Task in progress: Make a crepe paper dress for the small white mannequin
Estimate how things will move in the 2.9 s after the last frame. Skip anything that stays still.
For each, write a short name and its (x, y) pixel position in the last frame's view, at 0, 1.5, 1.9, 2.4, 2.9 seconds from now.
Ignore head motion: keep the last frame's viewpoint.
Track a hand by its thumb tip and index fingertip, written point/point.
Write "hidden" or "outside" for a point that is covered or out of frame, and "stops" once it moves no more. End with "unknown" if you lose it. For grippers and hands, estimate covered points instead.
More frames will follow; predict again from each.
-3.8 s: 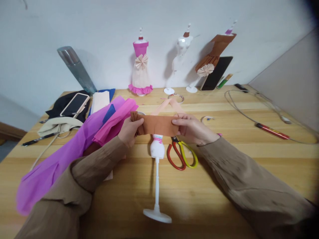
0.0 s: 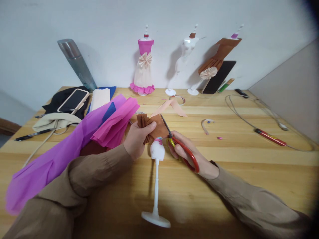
scissors with red and yellow handles: (178, 145) (177, 144) (177, 144) (178, 146) (184, 140)
right hand: (174, 145)/(168, 147) (169, 145)/(166, 144) (169, 144)/(168, 146) (169, 145)/(166, 145) (181, 140)/(182, 137)

